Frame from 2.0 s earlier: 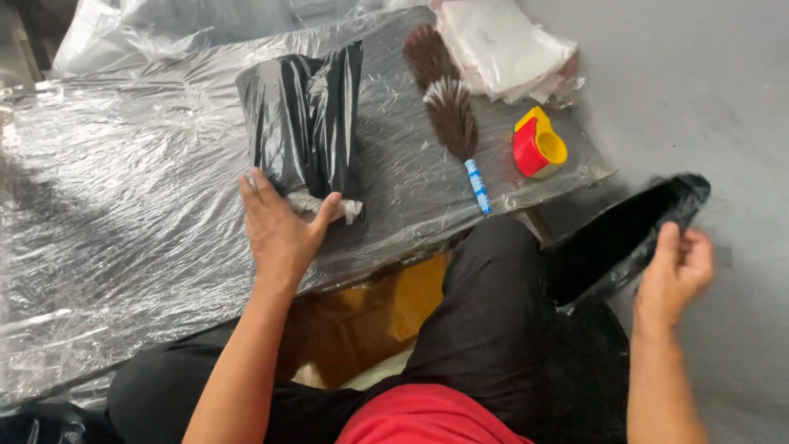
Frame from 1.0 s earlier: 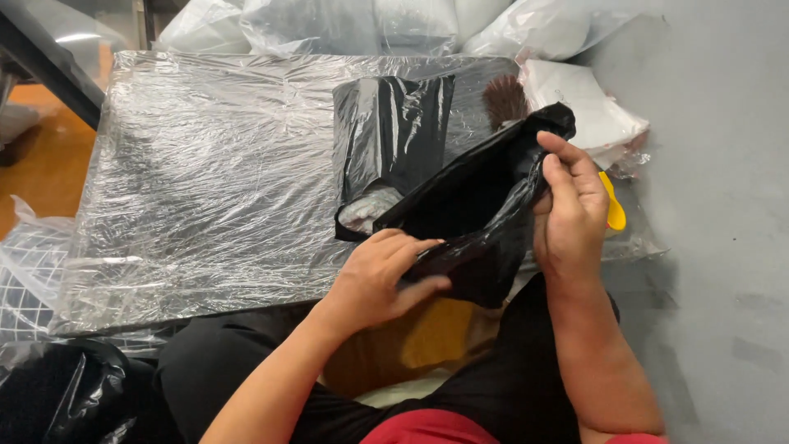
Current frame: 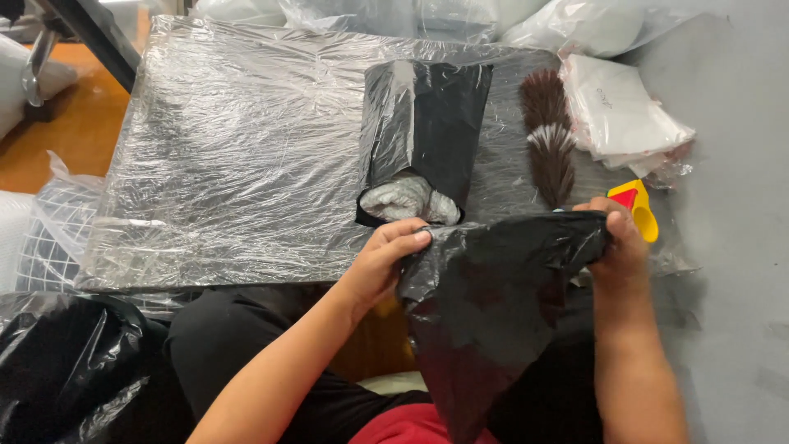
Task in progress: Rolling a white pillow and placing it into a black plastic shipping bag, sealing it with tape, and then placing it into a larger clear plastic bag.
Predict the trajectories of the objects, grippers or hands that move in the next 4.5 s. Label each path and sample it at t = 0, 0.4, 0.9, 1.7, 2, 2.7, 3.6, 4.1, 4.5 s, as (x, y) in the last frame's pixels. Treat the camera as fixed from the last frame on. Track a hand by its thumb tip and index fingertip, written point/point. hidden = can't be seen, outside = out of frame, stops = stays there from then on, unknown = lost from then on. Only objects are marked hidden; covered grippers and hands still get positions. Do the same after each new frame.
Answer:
pillow wrapped in black plastic: (422, 142) (422, 142) (422, 142) (422, 142) (423, 90) (414, 106) (414, 118) stops
black plastic shipping bag: (487, 302) (426, 314) (405, 273) (406, 262) (413, 231) (418, 248) (413, 254) (406, 252) (404, 249)
left hand: (422, 237)/(433, 238) (362, 201)/(377, 196) (345, 164)/(347, 162) (358, 175)/(360, 193) (347, 165)/(362, 175) (351, 173)/(360, 169) (354, 173)/(365, 188) (368, 167)/(361, 168) (357, 149)/(353, 152)
right hand: (612, 218)/(591, 214) (498, 211)/(492, 208) (470, 173)/(471, 173) (466, 172)/(443, 192) (458, 166)/(445, 193) (491, 205)/(479, 217) (473, 185)/(465, 200) (460, 178)/(461, 181) (452, 171)/(455, 175)

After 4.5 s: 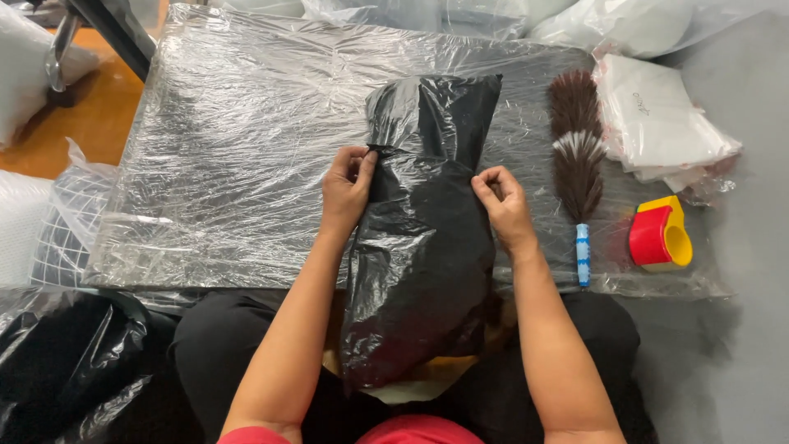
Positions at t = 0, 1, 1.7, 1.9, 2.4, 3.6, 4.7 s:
pillow wrapped in black plastic: (430, 120) (440, 120) (426, 206) (422, 210) hidden (440, 153) (433, 152)
black plastic shipping bag: (419, 261) (438, 268) (512, 72) (505, 100) (463, 226) (447, 280) (439, 276)
left hand: (374, 155)/(371, 157) (373, 179)/(379, 200) (346, 135)/(353, 154) (363, 148)/(359, 163) (359, 173)/(359, 181) (380, 176)/(382, 180) (364, 176)/(366, 194)
right hand: (475, 181)/(477, 185) (485, 193)/(468, 189) (519, 167)/(502, 165) (513, 167)/(499, 163) (501, 221)/(492, 217) (501, 175)/(500, 178) (500, 183)/(494, 189)

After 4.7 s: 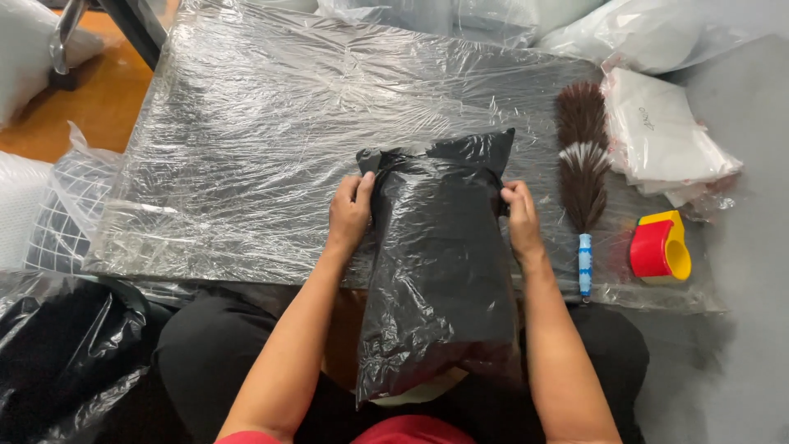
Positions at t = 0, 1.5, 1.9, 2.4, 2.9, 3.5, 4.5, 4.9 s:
pillow wrapped in black plastic: (441, 154) (463, 190) (445, 245) (454, 258) (453, 265) (435, 262) (483, 270) (431, 260)
black plastic shipping bag: (440, 277) (442, 126) (442, 161) (446, 167) (440, 174) stops
left hand: (371, 174)/(371, 192) (383, 196)/(394, 172) (409, 218)/(395, 196) (404, 208)/(413, 194) (422, 213)/(430, 201) (424, 222)/(429, 215) (397, 238)/(400, 239) (397, 246)/(400, 237)
right hand: (505, 188)/(498, 193) (531, 209)/(512, 170) (492, 220)/(496, 202) (514, 229)/(505, 213) (496, 241)/(500, 224) (412, 274)/(437, 230) (413, 265)/(414, 247) (413, 275)/(432, 245)

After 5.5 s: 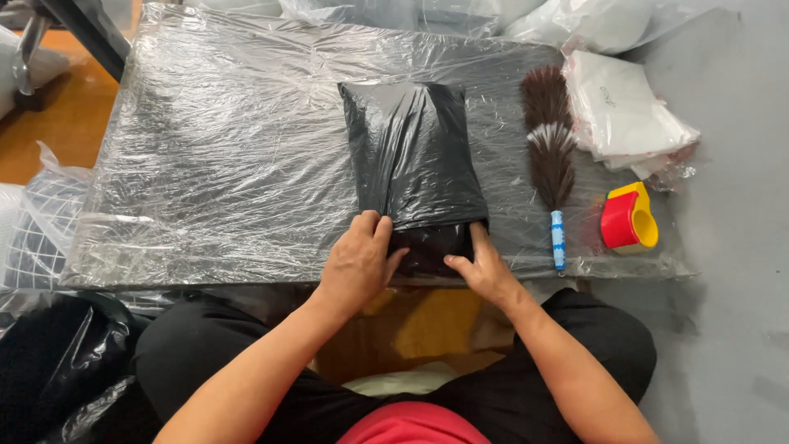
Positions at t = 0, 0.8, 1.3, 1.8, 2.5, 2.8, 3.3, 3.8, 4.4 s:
pillow wrapped in black plastic: (429, 249) (427, 235) (420, 231) (415, 238) (422, 253) (439, 254) (433, 254) (358, 249) (357, 251)
left hand: (403, 252)/(385, 224) (389, 233)/(372, 224) (390, 232)/(376, 223) (392, 237)/(377, 223) (423, 246)/(425, 194) (419, 233)/(423, 208) (411, 231)/(423, 213) (408, 254)/(364, 187) (383, 241)/(352, 180)
right hand: (438, 259)/(463, 214) (474, 220)/(468, 208) (438, 242)/(453, 224) (429, 239)/(434, 214) (427, 244)/(431, 218) (469, 229)/(466, 201) (449, 240)/(463, 210) (414, 287)/(394, 268) (560, 217)/(566, 217)

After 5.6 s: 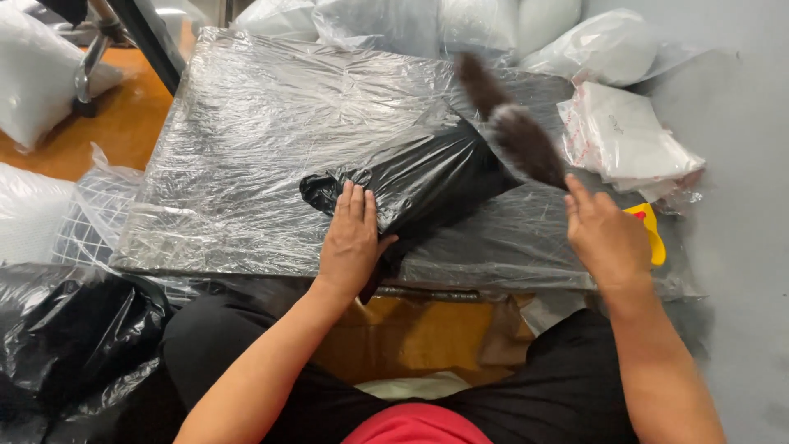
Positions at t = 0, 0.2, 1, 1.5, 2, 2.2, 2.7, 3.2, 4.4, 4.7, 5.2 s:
pillow wrapped in black plastic: (376, 253) (379, 249) (368, 243) (387, 235) (381, 229) (387, 233) (391, 235) (375, 234) (375, 231) (372, 235) (380, 234)
black plastic shipping bag: (425, 179) (422, 183) (434, 176) (438, 161) (430, 150) (421, 150) (425, 160) (417, 160) (417, 154) (416, 154) (423, 157)
brown feather duster with blue handle: (520, 138) (449, 167) (565, 179) (565, 179) (565, 179) (565, 179) (565, 179) (565, 183) (559, 174) (540, 186) (540, 186)
left hand: (396, 239)/(368, 192) (397, 237)/(368, 190) (370, 184)/(338, 140) (357, 179)/(349, 185) (338, 174)/(333, 152) (388, 225)/(366, 186) (401, 221)/(352, 189) (377, 211)/(339, 180) (361, 214)/(342, 167) (351, 213)/(355, 173) (369, 215)/(351, 204)
right hand: (573, 203)/(571, 181) (527, 236)/(517, 209) (440, 248)/(439, 248) (427, 213)/(429, 220) (388, 224)/(389, 196) (403, 219)/(390, 200) (378, 283)/(417, 227) (572, 228)/(608, 218) (550, 229)/(581, 211) (405, 252)/(431, 219) (404, 248)/(411, 260)

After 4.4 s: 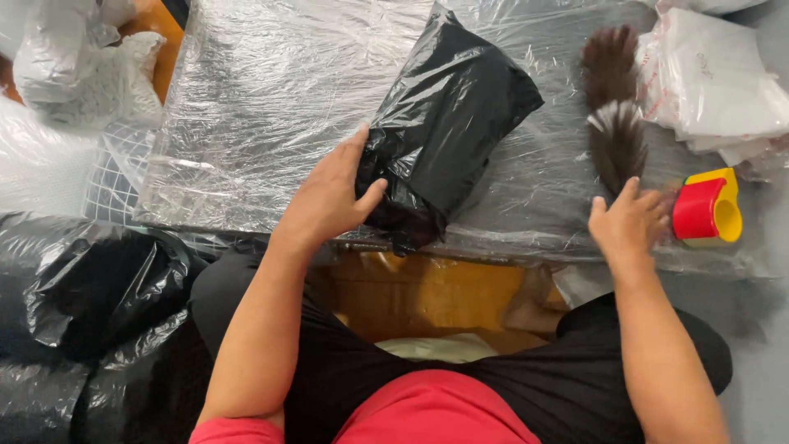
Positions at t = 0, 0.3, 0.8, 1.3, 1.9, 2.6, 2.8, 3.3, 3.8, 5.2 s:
pillow wrapped in black plastic: (397, 210) (394, 213) (402, 212) (390, 239) (266, 314) hidden hidden hidden hidden hidden
black plastic shipping bag: (450, 117) (449, 116) (457, 121) (427, 130) (167, 186) outside hidden hidden hidden hidden
brown feather duster with blue handle: (616, 136) (589, 150) stops
left hand: (382, 186)/(361, 130) (371, 183)/(375, 136) (391, 187)/(371, 173) (405, 181)/(347, 160) (190, 262)/(187, 232) outside unknown
right hand: (598, 201)/(639, 182) (430, 229)/(462, 192) (429, 224)/(437, 239) (448, 198)/(475, 192) (388, 185)/(371, 158) (441, 149)/(441, 143) (434, 152)/(441, 146) (445, 138)/(447, 136) (458, 109)/(458, 114) (471, 107)/(468, 111)

